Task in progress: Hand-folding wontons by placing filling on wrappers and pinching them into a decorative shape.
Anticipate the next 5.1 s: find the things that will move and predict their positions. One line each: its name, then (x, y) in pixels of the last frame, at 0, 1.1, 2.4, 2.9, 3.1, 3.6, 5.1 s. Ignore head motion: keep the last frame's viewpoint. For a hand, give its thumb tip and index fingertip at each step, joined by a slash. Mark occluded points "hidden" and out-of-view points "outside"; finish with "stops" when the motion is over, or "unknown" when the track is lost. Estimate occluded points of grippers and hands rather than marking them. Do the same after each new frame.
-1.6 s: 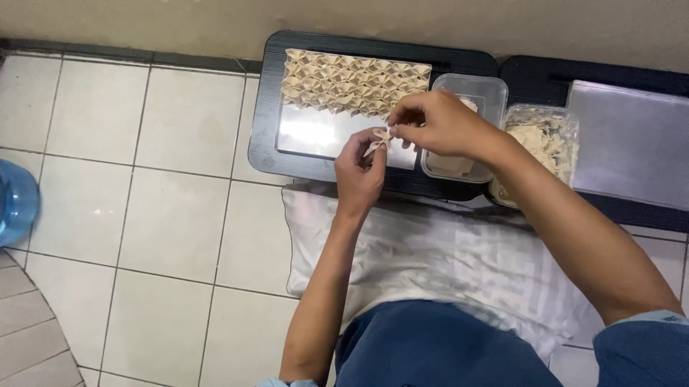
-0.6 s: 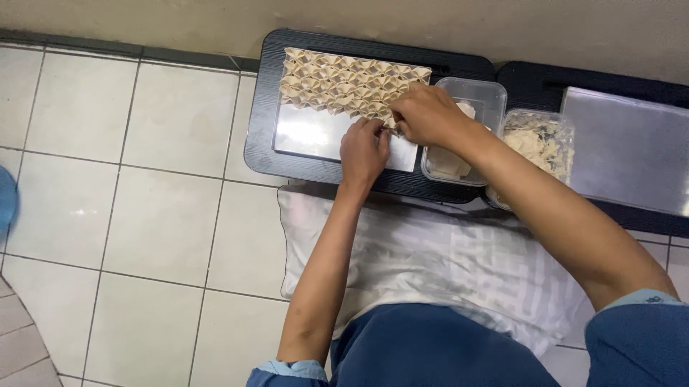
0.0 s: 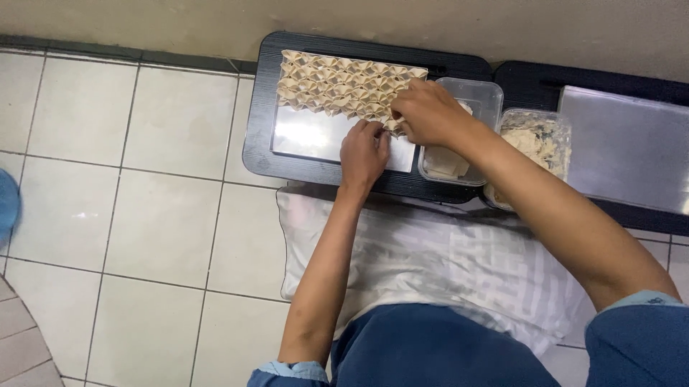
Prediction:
square wonton wrapper: hidden (460, 134) (457, 134) (472, 140) (488, 174) (487, 187) (483, 180)
metal fork: hidden (563, 228) (563, 228) (563, 228) (563, 228) (563, 228) (617, 188)
left hand: (387, 136)/(384, 130) (409, 148)/(411, 138) (456, 160)/(452, 143) (446, 147)/(450, 144) (461, 173)/(464, 159) (482, 185)/(485, 178) (479, 180)/(480, 173)
right hand: (406, 125)/(402, 117) (468, 156)/(473, 127) (471, 152)/(470, 142) (494, 143)/(493, 139) (500, 190)/(496, 185) (539, 257)/(553, 205) (637, 183)/(619, 184)

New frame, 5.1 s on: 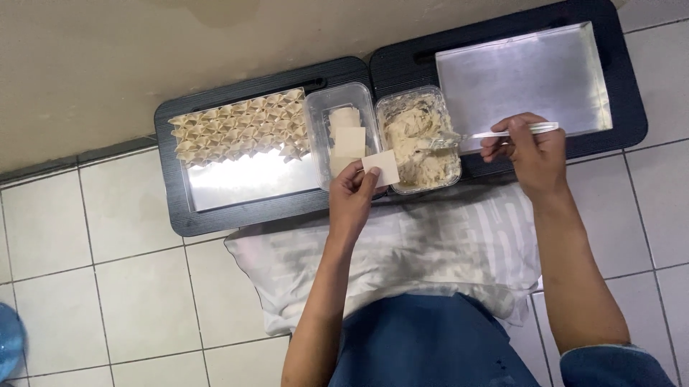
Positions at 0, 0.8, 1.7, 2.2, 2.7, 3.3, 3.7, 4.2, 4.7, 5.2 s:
metal fork: (493, 134) (468, 150) (459, 174) (456, 171) (453, 169) (460, 167) (461, 162) (460, 161) (456, 165) (459, 169)
left hand: (374, 171)/(378, 162) (368, 177)/(380, 170) (355, 176)/(376, 175) (356, 179)/(373, 193) (351, 173)/(377, 174) (365, 178)/(380, 173) (361, 172)/(381, 181) (362, 174)/(379, 181) (359, 176)/(376, 190) (361, 181)/(382, 185)
right hand: (512, 122)/(499, 128) (494, 138)/(483, 138) (486, 174)/(472, 171) (486, 174)/(473, 172) (482, 176)/(470, 172) (489, 175)/(471, 158) (491, 169)/(473, 156) (496, 158)/(477, 156) (487, 166)/(471, 161) (487, 173)/(473, 167)

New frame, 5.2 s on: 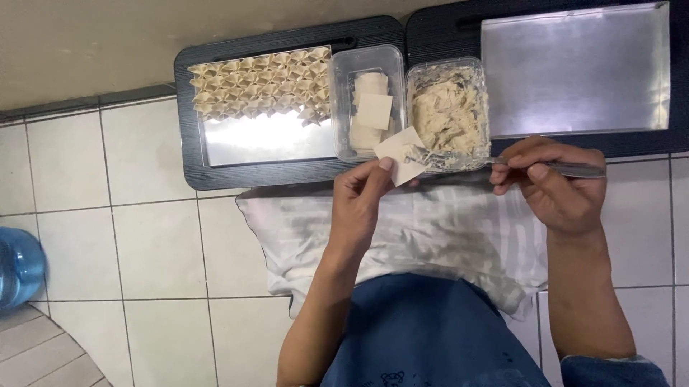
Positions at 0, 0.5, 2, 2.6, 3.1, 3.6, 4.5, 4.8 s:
metal fork: (501, 162) (498, 168) (494, 163) (501, 166) (504, 167) (493, 179) (498, 172) (503, 170)
left hand: (388, 163)/(410, 171) (386, 167)/(399, 159) (382, 165)/(407, 160) (387, 164)/(407, 170) (382, 162)/(408, 157) (383, 168)/(402, 176) (374, 162)/(403, 157) (385, 172)/(406, 161)
right hand: (532, 171)/(518, 162) (525, 180)/(509, 160) (525, 178)/(509, 163) (533, 178)/(521, 171) (535, 181)/(519, 160) (522, 197)/(510, 185) (529, 186)/(520, 174) (543, 184)/(526, 177)

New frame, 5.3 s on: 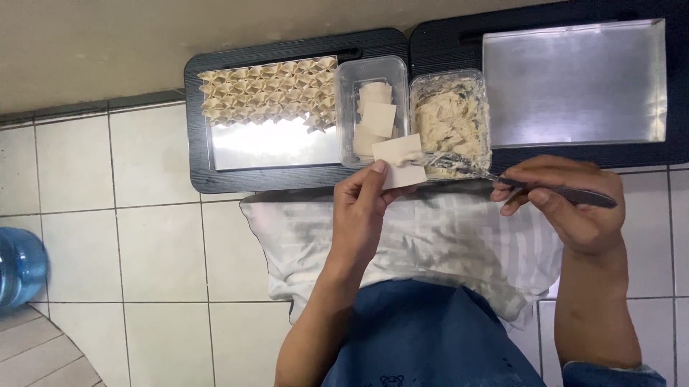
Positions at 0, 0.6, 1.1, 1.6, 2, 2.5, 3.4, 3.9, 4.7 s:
square wonton wrapper: (399, 161) (395, 155) (376, 151) (372, 155) (381, 165) (383, 166) (398, 164) (400, 164) (385, 162)
metal fork: (504, 181) (490, 187) (491, 187) (544, 162) (501, 157) (528, 143) (521, 152) (509, 162) (492, 185)
left hand: (379, 167)/(404, 163) (377, 164)/(400, 173) (359, 160)/(381, 157) (351, 163)/(372, 156) (362, 170)/(378, 164) (366, 170)/(381, 162) (382, 172)/(401, 170) (383, 175)/(403, 174) (371, 175)/(394, 162)
right hand: (532, 193)/(513, 174) (502, 207)/(490, 198) (522, 211)/(504, 202) (548, 167)/(541, 154) (503, 154)/(493, 152) (553, 138)/(532, 138) (560, 143)/(543, 145) (548, 157)/(528, 155) (509, 202)/(498, 181)

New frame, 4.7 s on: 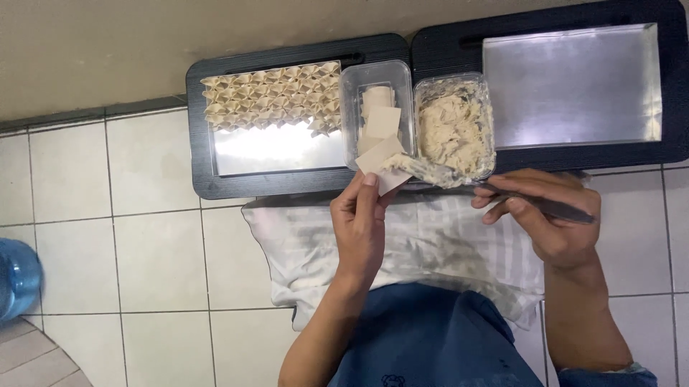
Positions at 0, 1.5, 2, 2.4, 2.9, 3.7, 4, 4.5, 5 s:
square wonton wrapper: (384, 166) (397, 171) (395, 168) (393, 169) (395, 169) (402, 166) (403, 169) (397, 166) (386, 167)
metal fork: (490, 187) (486, 189) (482, 192) (487, 184) (503, 185) (495, 188) (495, 189) (499, 188) (506, 198)
left hand: (371, 179)/(393, 165) (376, 180)/(401, 178) (375, 180)/(400, 175) (373, 180)/(400, 171) (383, 186)/(406, 191) (384, 181)/(405, 182) (384, 182)/(403, 190) (381, 182)/(403, 183) (363, 174)/(389, 176)
right hand: (507, 203)/(495, 182) (522, 212)/(499, 195) (511, 210)/(493, 198) (518, 198)/(500, 188) (530, 196)/(515, 182) (522, 204)/(506, 188) (530, 206)/(507, 192) (524, 204)/(508, 183) (525, 212)/(510, 202)

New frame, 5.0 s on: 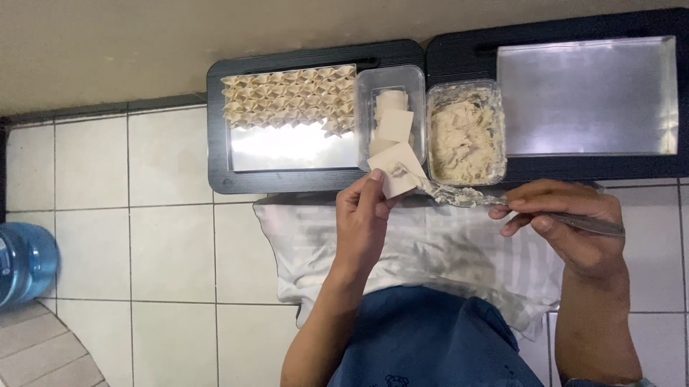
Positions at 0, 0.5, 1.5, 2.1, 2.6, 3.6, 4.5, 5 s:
square wonton wrapper: (397, 170) (388, 166) (385, 178) (393, 178) (394, 182) (396, 186) (399, 187) (400, 195)
metal fork: (515, 204) (512, 165) hidden hidden hidden hidden hidden hidden
left hand: (375, 176)/(400, 179) (368, 172)/(388, 173) (365, 179)/(382, 187) (376, 188)/(397, 177) (402, 204)/(402, 176) (406, 191)/(410, 183) (398, 198)/(398, 189) (407, 205)/(399, 196)
right hand: (534, 219)/(519, 208) (531, 184)/(519, 166) (412, 208)/(414, 193) (402, 187)/(410, 183) (406, 184)/(415, 181) (408, 174)/(411, 167) (407, 184)/(416, 175) (407, 188)/(416, 188)

